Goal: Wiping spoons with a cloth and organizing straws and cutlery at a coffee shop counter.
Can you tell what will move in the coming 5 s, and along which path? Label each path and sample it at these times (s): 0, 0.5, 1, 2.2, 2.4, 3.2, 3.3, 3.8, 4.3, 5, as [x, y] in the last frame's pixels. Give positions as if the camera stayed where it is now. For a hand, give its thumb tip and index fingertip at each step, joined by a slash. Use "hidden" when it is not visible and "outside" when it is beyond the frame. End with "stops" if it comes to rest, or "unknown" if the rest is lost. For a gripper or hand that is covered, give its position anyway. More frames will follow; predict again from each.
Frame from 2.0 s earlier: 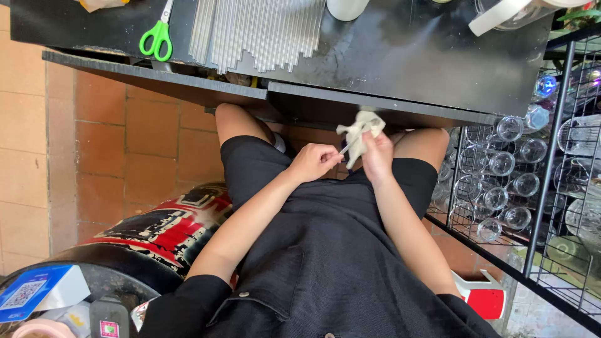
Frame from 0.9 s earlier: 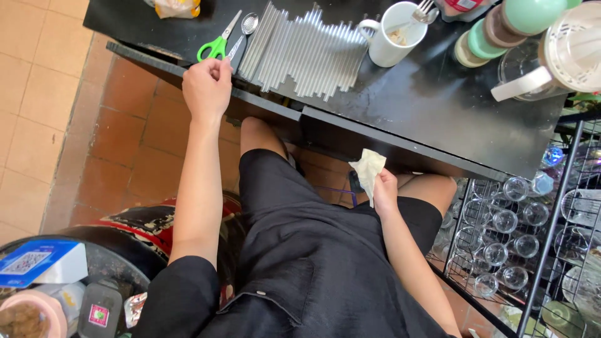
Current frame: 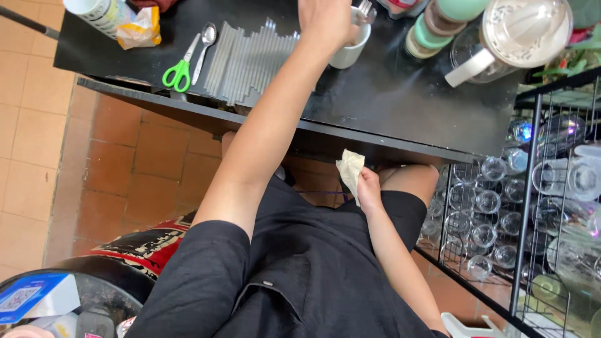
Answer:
cream wiping cloth: [350, 169] [350, 170] [355, 168] [362, 171] [362, 173] [348, 177] [352, 175] stops
metal fork: [360, 19] [355, 21] [343, 177] [346, 183] [345, 183] [336, 186] [339, 185] [345, 182] [338, 185] [338, 186]
right hand: [351, 167]/[345, 166] [352, 168]/[343, 168] [364, 166]/[346, 166] [365, 165]/[361, 163] [364, 165]/[360, 167] [348, 171]/[343, 168] [353, 168]/[350, 164] [361, 163]/[354, 163] [351, 168]/[345, 167] [354, 170]/[351, 164]

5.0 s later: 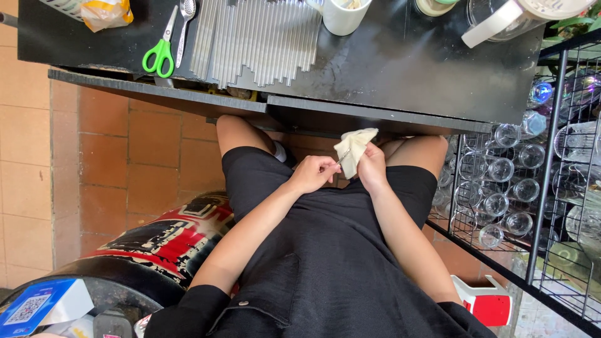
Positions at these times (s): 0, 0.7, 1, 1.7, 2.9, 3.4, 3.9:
metal fork: [338, 164] [342, 162] [341, 164] [345, 159] hidden [166, 9] [174, 36]
left hand: [338, 167]/[339, 172] [339, 166]/[340, 170] [340, 168]/[338, 174] [341, 169]/[339, 174] [253, 116]/[262, 117] [173, 17]/outside outside
right hand: [353, 145]/[350, 139] [359, 140]/[352, 143] [357, 142]/[354, 133] [365, 137]/[362, 133] [347, 150]/[341, 150] stops

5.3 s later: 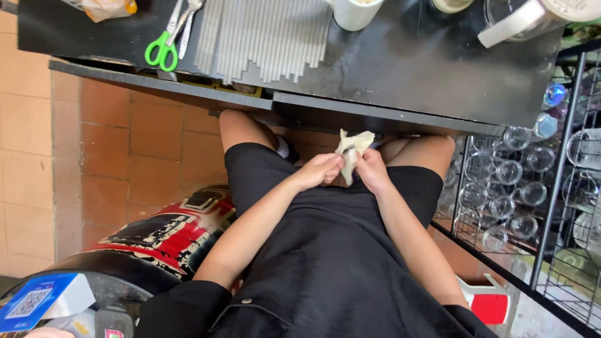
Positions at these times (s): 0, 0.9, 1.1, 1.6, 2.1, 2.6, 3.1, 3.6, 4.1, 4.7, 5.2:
cream wiping cloth: [353, 150] [365, 145] [348, 153] [370, 139] [346, 151] [363, 144] [349, 151] [365, 143] [347, 149] [332, 170] [329, 168]
metal spoon: [345, 153] [343, 155] [337, 162] [346, 156] [332, 159] [343, 154] [337, 157] [343, 152] [328, 154] [332, 156] [320, 154]
left hand: [338, 157]/[339, 168] [340, 161]/[346, 165] [339, 161]/[343, 165] [340, 164]/[344, 168] [335, 161]/[338, 164] [335, 160]/[339, 164] [336, 159]/[337, 165] [336, 159]/[340, 162] [335, 160]/[335, 153] [332, 153]/[333, 150] [321, 141]/[324, 139]
right hand: [352, 151]/[346, 151] [363, 140]/[360, 137] [349, 150]/[344, 148] [362, 141]/[366, 132] [344, 153]/[339, 150] [361, 141]/[360, 136] [347, 151]/[343, 147] [360, 138]/[360, 135] [344, 149]/[340, 151] [330, 165]/[328, 167] [328, 167]/[326, 168]

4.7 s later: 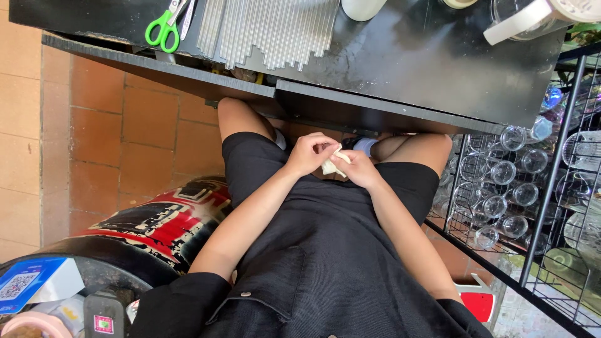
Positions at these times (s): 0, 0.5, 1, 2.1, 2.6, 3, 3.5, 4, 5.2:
cream wiping cloth: [334, 165] [331, 163] [355, 145] [358, 139] [355, 140] stops
metal spoon: [188, 14] [188, 14] [188, 14] [188, 14] [188, 14] [188, 14] [188, 14] [188, 14] outside
metal fork: [178, 9] [178, 9] [178, 9] [178, 9] [178, 9] [178, 9] [178, 9] [178, 9] outside
metal spoon: [336, 150] [324, 148] [339, 151] outside [353, 7] [356, 43] [326, 27] outside outside
left hand: [336, 147]/[337, 144] [324, 135]/[328, 133] [341, 157]/[340, 164] outside/[334, 5] [336, 52]/[360, 54] [357, 86]/[372, 89] [344, 58]/[340, 62] outside outside
right hand: [332, 160]/[330, 162] [330, 161]/[328, 163] [355, 139]/[353, 136] [360, 130]/[354, 127] [357, 131]/[351, 128] [356, 132]/[350, 130] stops

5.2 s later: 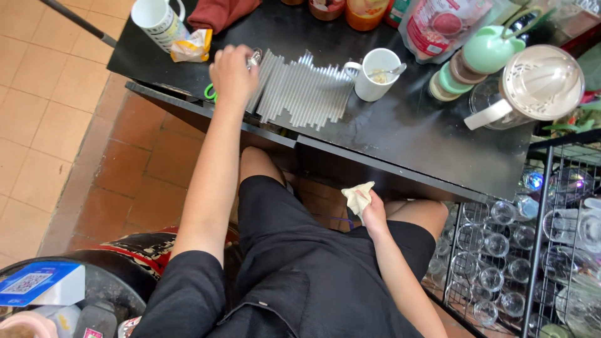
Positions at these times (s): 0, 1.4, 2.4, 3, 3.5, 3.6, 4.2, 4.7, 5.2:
metal spoon: [247, 69] [332, 74] hidden hidden hidden hidden hidden hidden hidden
metal fork: [249, 64] [335, 72] hidden hidden hidden hidden hidden hidden hidden
bunch of clear straws: [262, 79] [262, 79] [259, 70] [254, 48] [362, 48] [367, 42] [381, 56] [379, 69] [379, 69]
left hand: [257, 65]/[253, 55] [333, 77]/[336, 58] [255, 80]/[245, 73] [261, 54]/[261, 52] [362, 24]/[369, 28] [370, 23]/[374, 26] [378, 69]/[373, 63] [373, 75]/[370, 55] [267, 80]/[260, 71]

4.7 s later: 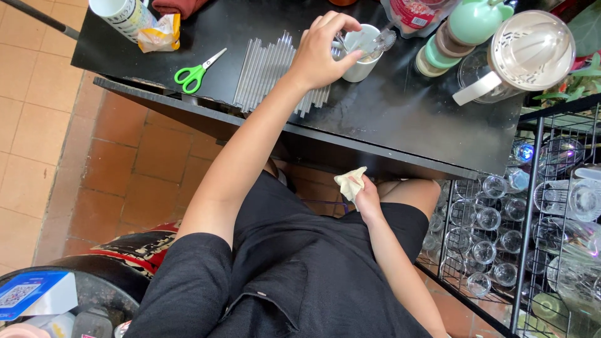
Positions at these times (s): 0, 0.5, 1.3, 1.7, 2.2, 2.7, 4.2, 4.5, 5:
bunch of clear straws: [246, 73] [246, 73] [238, 60] [219, 43] [218, 47] hidden [349, 42] stops
left hand: [358, 53]/[353, 32] [248, 64]/[239, 55] [240, 66]/[231, 62] [230, 45]/[228, 46] [236, 53]/[236, 52] [313, 1]/[308, 9] [354, 18]/[352, 15] [276, 33]/[272, 29] [264, 74]/[250, 66]

